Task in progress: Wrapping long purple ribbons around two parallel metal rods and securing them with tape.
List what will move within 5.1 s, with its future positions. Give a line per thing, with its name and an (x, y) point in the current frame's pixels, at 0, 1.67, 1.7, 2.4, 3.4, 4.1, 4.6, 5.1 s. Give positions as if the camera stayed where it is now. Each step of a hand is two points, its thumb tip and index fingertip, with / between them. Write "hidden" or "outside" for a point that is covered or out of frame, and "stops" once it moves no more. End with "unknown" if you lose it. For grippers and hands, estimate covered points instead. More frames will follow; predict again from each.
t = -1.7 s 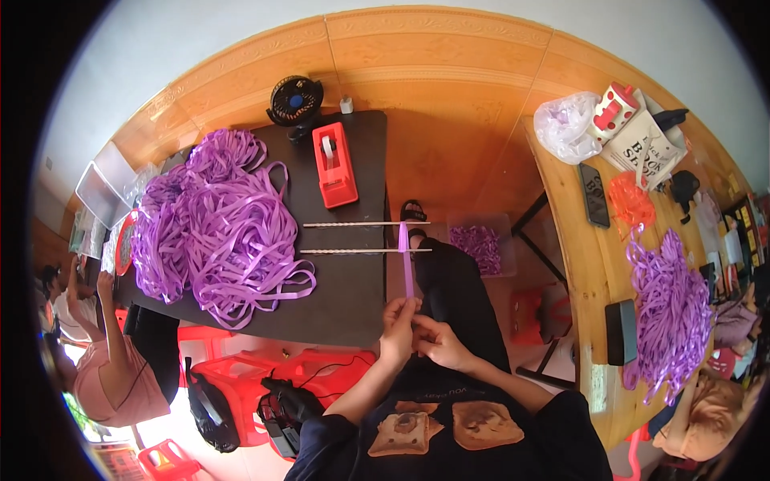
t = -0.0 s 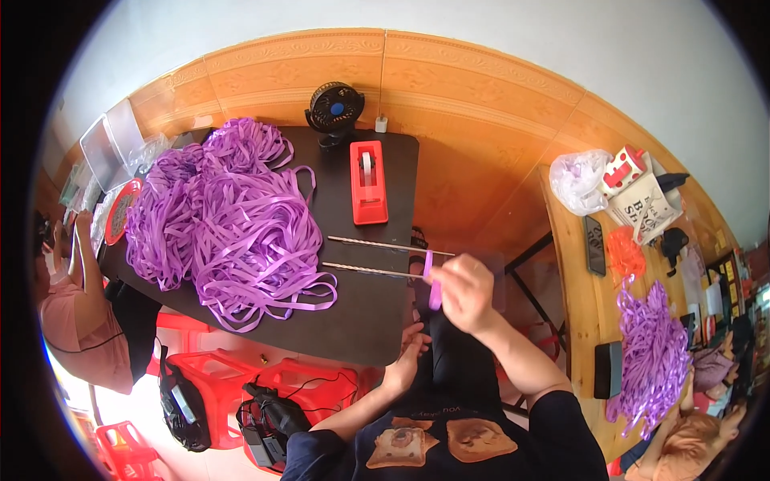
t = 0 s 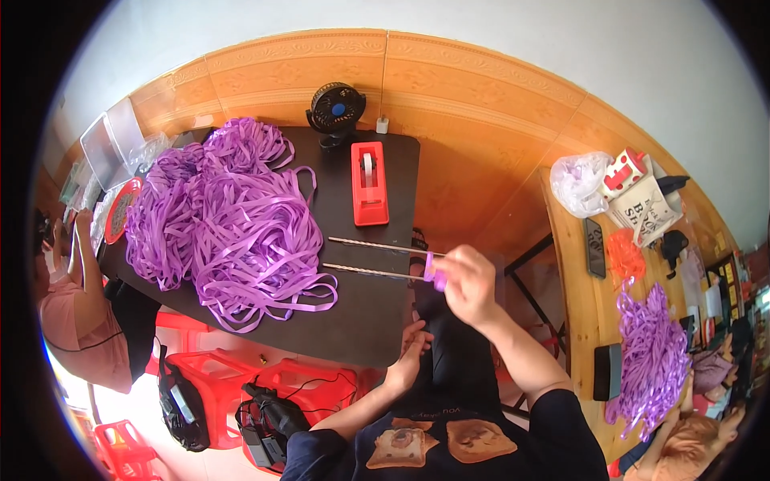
left hand: (419, 336)/(423, 325) (421, 278)/(426, 269) (421, 278)/(426, 269) (407, 278)/(426, 285) (400, 275)/(434, 279) (410, 273)/(444, 275) (409, 277)/(443, 279) (404, 278)/(436, 278)
right hand: (440, 270)/(440, 265) (428, 292)/(421, 286) (428, 292)/(422, 286) (423, 288)/(417, 294) (406, 210)/(402, 209) (372, 193)/(370, 201) (385, 218)/(388, 222) (437, 259)/(439, 265)

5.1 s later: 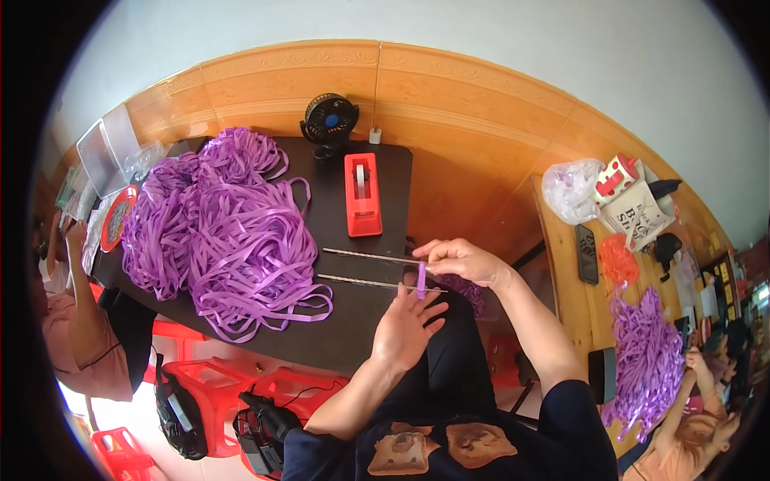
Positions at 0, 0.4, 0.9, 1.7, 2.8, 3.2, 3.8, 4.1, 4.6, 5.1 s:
right hand: (430, 269)/(433, 275) (427, 281)/(432, 285) (416, 282)/(431, 284) (416, 281)/(434, 279) (435, 286)/(427, 285) (418, 284)/(411, 285) (416, 283)/(406, 280) (437, 275)/(430, 255) (425, 279)/(428, 249) (425, 277)/(426, 251)

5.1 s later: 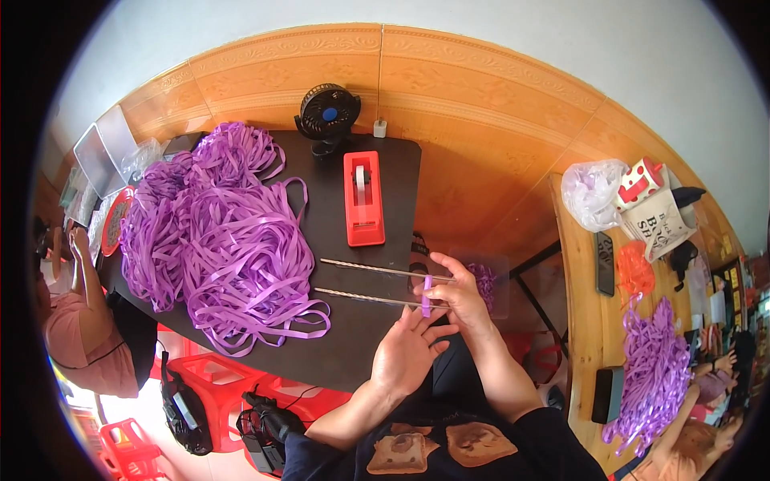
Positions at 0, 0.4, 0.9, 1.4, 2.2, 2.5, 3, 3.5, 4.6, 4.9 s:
left hand: (403, 309)/(437, 307) (401, 309)/(436, 306) (401, 310)/(437, 307) (400, 310)/(436, 307) (408, 307)/(439, 304) (410, 305)/(439, 304) (414, 306)/(440, 304) (411, 307)/(440, 303) (403, 309)/(437, 305) (419, 317)/(435, 307)
right hand: (431, 288)/(433, 256) (432, 288)/(427, 259) (429, 279)/(413, 259) (451, 281)/(458, 261) (434, 280)/(431, 263) (440, 280)/(442, 266) (431, 276)/(426, 267) (442, 283)/(444, 280) (433, 288)/(434, 266) (422, 283)/(435, 258)

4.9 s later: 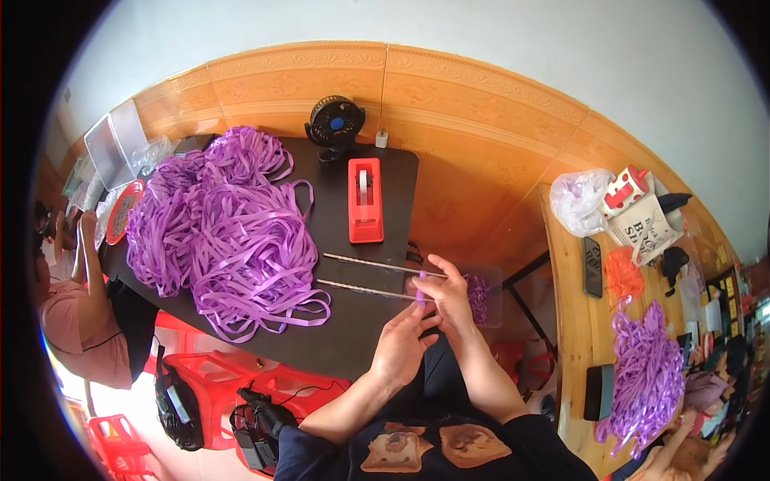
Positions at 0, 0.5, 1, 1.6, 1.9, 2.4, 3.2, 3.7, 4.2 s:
purple ribbon: (421, 292) (490, 292) hidden hidden hidden hidden hidden hidden hidden
purple ribbon: hidden hidden (346, 342) (376, 351) (371, 333) (393, 316) (391, 327) (392, 321) (337, 311)
left hand: (414, 309)/(430, 302) (365, 348)/(358, 332) (415, 362)/(417, 350) (316, 325)/(312, 318) (261, 246)/(261, 246) (183, 144)/(186, 147) (288, 281)/(288, 279) (312, 310)/(315, 302) (320, 310)/(321, 302)
right hand: (418, 280)/(430, 259) (489, 279)/(490, 272) (423, 354)/(407, 337) (442, 360)/(433, 357) (442, 369)/(435, 366) (464, 353)/(458, 347) (477, 350)/(474, 346) (464, 352)/(463, 347) (366, 318)/(362, 314)

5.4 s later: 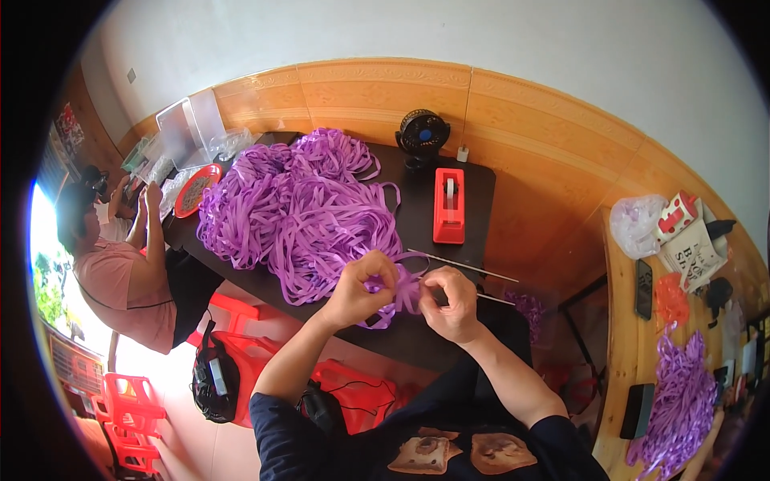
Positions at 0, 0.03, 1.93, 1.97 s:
purple ribbon: (408, 289) (408, 289) (477, 314) (478, 313)
left hand: (391, 291)/(389, 288) (391, 290)/(388, 285) (268, 162)/(272, 161) (280, 166)/(277, 168)
right hand: (427, 289)/(430, 285) (428, 288)/(432, 284) (548, 347)/(560, 341) (546, 348)/(558, 342)

